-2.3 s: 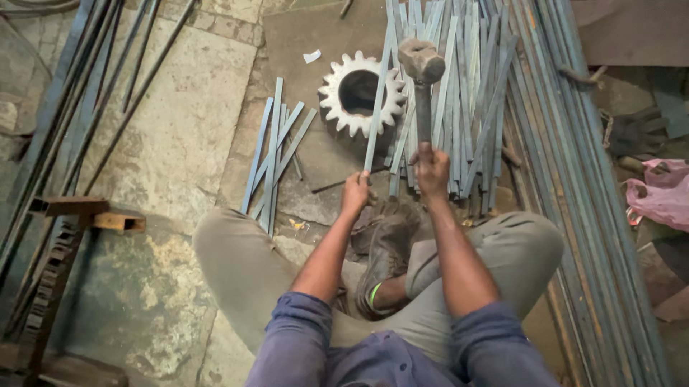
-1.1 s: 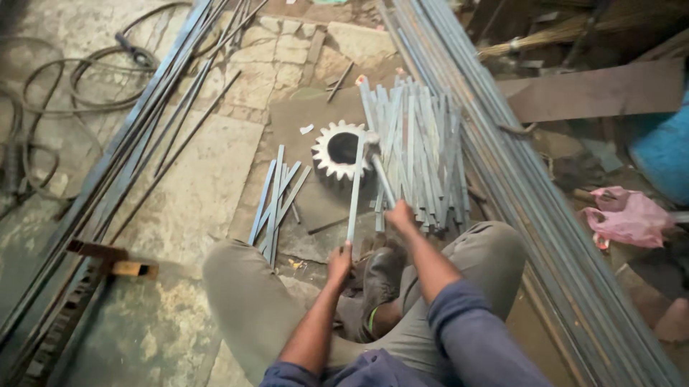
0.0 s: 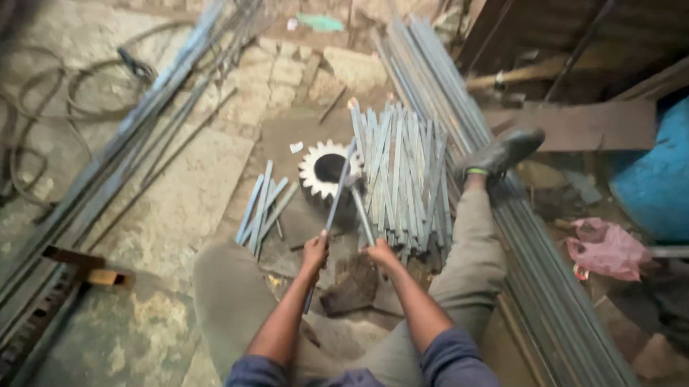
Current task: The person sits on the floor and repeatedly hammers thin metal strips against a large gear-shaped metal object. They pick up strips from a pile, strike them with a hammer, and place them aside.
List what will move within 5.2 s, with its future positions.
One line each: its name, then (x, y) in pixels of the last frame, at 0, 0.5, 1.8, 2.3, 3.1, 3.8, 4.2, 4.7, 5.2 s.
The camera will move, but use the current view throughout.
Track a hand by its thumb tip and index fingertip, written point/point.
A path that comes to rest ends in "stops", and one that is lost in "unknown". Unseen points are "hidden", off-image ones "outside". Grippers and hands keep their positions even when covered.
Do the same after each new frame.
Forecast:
metal-handled hammer: (362, 213) (360, 216) (360, 239) (367, 249) (367, 249) (361, 262) (359, 266) (360, 259) (354, 272)
thin flat metal strip: (332, 215) (329, 196) (325, 186) (331, 192) (329, 192) (331, 188) (340, 164) (353, 154) (349, 143)
left hand: (325, 230)/(327, 246) (328, 231)/(331, 238) (322, 230)/(325, 239) (330, 237)/(330, 245) (328, 238)/(331, 245) (329, 237)/(332, 238) (335, 196)/(340, 193) (349, 179)/(362, 181) (353, 159)/(361, 163)
right hand: (355, 249)/(360, 248) (355, 247)/(362, 247) (359, 265)/(365, 264) (366, 230)/(368, 224) (328, 354)/(319, 341) (369, 282)/(374, 255) (380, 296)/(372, 273) (369, 271)/(382, 270) (360, 297)/(363, 290)

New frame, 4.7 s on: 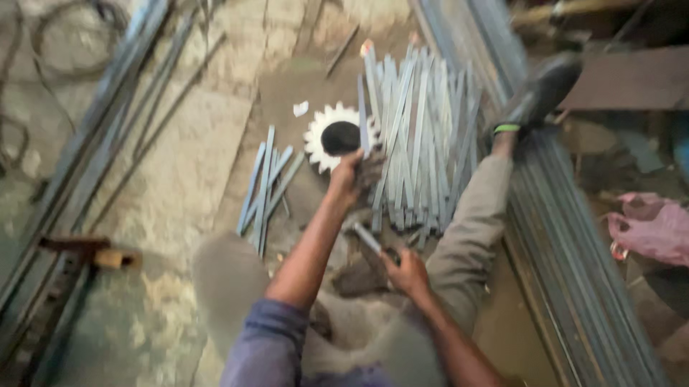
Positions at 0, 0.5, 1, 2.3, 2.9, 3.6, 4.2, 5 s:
metal-handled hammer: (371, 242) (365, 258) (366, 275) (396, 186) (393, 201) (418, 167) (396, 188) (403, 202)
thin flat metal strip: (364, 120) (359, 110) (359, 123) (359, 140) (356, 109) (367, 156) (361, 181) (379, 164)
left hand: (359, 152)/(375, 153) (365, 129)/(374, 135) (362, 153)/(378, 158) (361, 190)/(368, 198) (361, 131)/(371, 136) (354, 211)/(360, 228) (349, 242)/(357, 251) (373, 167)/(388, 177)
right hand: (381, 254)/(395, 251) (371, 285)/(374, 275) (368, 274)/(362, 279) (403, 218)/(412, 208) (407, 235)/(399, 246) (426, 215)/(419, 227) (410, 219)/(413, 232) (408, 216)/(409, 236)

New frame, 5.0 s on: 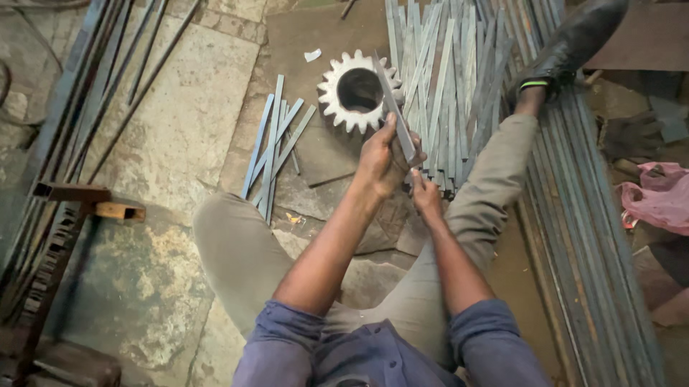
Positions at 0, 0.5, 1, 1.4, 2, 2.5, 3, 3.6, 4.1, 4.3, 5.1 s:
metal-handled hammer: (410, 157) (402, 150) (405, 161) (429, 120) (405, 139) (410, 151) (408, 152) (409, 153) (427, 122) (411, 119) (405, 115)
thin flat metal strip: (395, 113) (370, 146) (367, 141) (367, 139) (366, 140) (386, 64) (387, 61) (376, 127) (371, 131) (373, 138) (368, 151)
left hand: (389, 117)/(403, 129) (365, 181)/(372, 193) (362, 172)/(363, 185) (358, 189)/(359, 200) (362, 176)/(367, 179) (387, 95)/(404, 97) (381, 88)/(401, 89) (373, 166)/(371, 176) (365, 176)/(361, 177) (363, 192)/(358, 191) (358, 204)/(358, 207)
right hand: (415, 172)/(413, 193) (412, 175)/(407, 193) (420, 187)/(409, 208) (434, 169)/(425, 186) (418, 170)/(417, 184) (419, 177)/(416, 191) (418, 178)/(417, 194) (417, 179)/(410, 203) (435, 170)/(424, 187) (422, 161)/(422, 174) (412, 138)/(416, 158)

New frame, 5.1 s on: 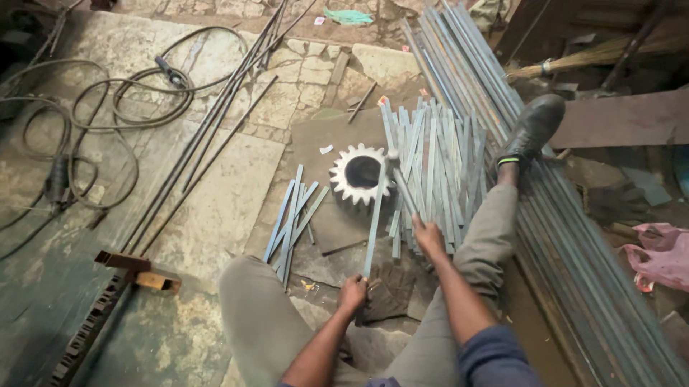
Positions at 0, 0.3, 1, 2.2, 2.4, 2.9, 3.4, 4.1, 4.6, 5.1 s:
metal-handled hammer: (405, 193) (405, 203) (405, 208) (417, 213) (416, 213) (419, 203) (395, 178) (377, 276) (381, 275) (380, 280)
thin flat metal strip: (375, 226) (373, 230) (375, 235) (390, 201) (385, 197) (373, 206) (371, 219) hidden hidden hidden
left hand: (366, 276)/(367, 280) (368, 273)/(369, 281) (368, 274)/(374, 276) (390, 218)/(411, 226) (385, 214)/(419, 215) (368, 258)/(372, 272) (361, 266)/(364, 284) (369, 201)/(360, 194) (293, 243)/(272, 238) (290, 250)/(284, 244)
right hand: (413, 213)/(420, 231) (414, 226)/(419, 243) (416, 237)/(418, 255) (422, 246)/(422, 257) (420, 247)/(421, 257) (427, 244)/(421, 261) (398, 207)/(406, 218) (375, 307)/(385, 309) (377, 300)/(388, 305) (377, 308)/(388, 312)

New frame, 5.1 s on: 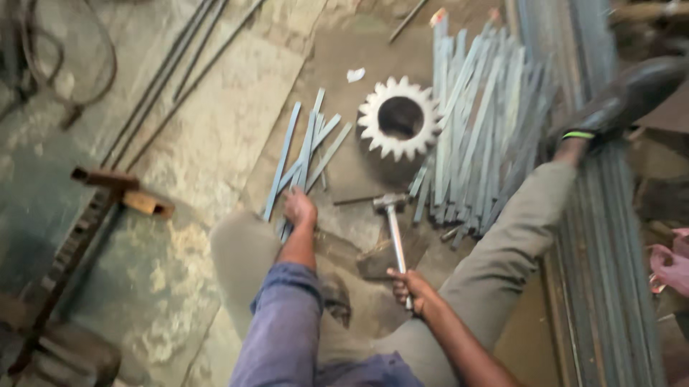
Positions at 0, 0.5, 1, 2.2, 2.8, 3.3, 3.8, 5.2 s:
metal-handled hammer: (396, 243) (396, 238) (399, 242) (395, 237) (396, 246) (406, 260) (483, 170) (446, 194)
thin flat metal strip: (300, 177) (340, 160) (404, 160) (437, 197) (459, 175) (428, 167) (410, 141) (443, 104)
left hand: (300, 194)/(294, 187) (340, 169)/(344, 167) (380, 205)/(379, 216) (427, 248)/(439, 247) (454, 208)/(475, 219) (420, 202)/(435, 214) (391, 195)/(393, 210) (440, 126)/(458, 138)
right hand: (389, 271)/(399, 276) (384, 263)/(396, 269) (387, 261)/(398, 268) (393, 266)/(393, 270) (393, 269)/(394, 273) (395, 271)/(405, 275) (469, 235)/(460, 242) (446, 221)/(447, 225)

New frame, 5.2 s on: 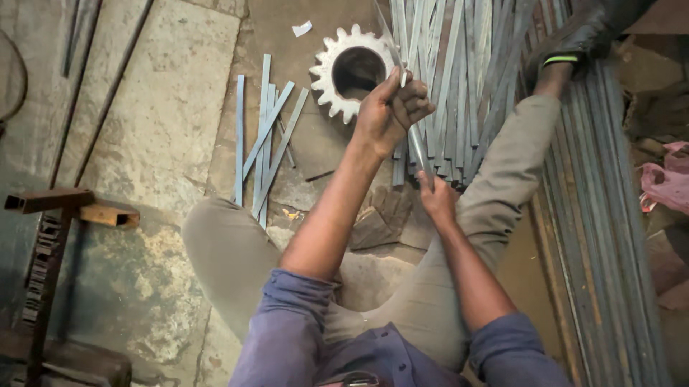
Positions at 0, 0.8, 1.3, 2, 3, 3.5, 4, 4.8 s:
metal-handled hammer: (418, 145) (418, 126) (414, 111) (410, 89) (407, 119) (468, 7) (401, 88) (410, 129)
thin flat metal strip: (391, 45) (375, 59) (372, 125) (365, 138) (352, 114) (349, 114) (351, 122) (367, 12)
left hand: (391, 72)/(412, 83) (365, 135)/(368, 139) (358, 165)/(365, 184) (348, 195)/(353, 209) (350, 155)/(354, 169) (343, 182)/(342, 191) (343, 185)/(344, 194) (373, 41)/(393, 45)
right hand: (420, 173)/(423, 177) (427, 172)/(422, 191) (424, 151)/(430, 160) (417, 122)/(425, 133) (411, 153)/(414, 167) (461, 103)/(441, 112) (404, 141)/(420, 131) (414, 169)/(428, 159)

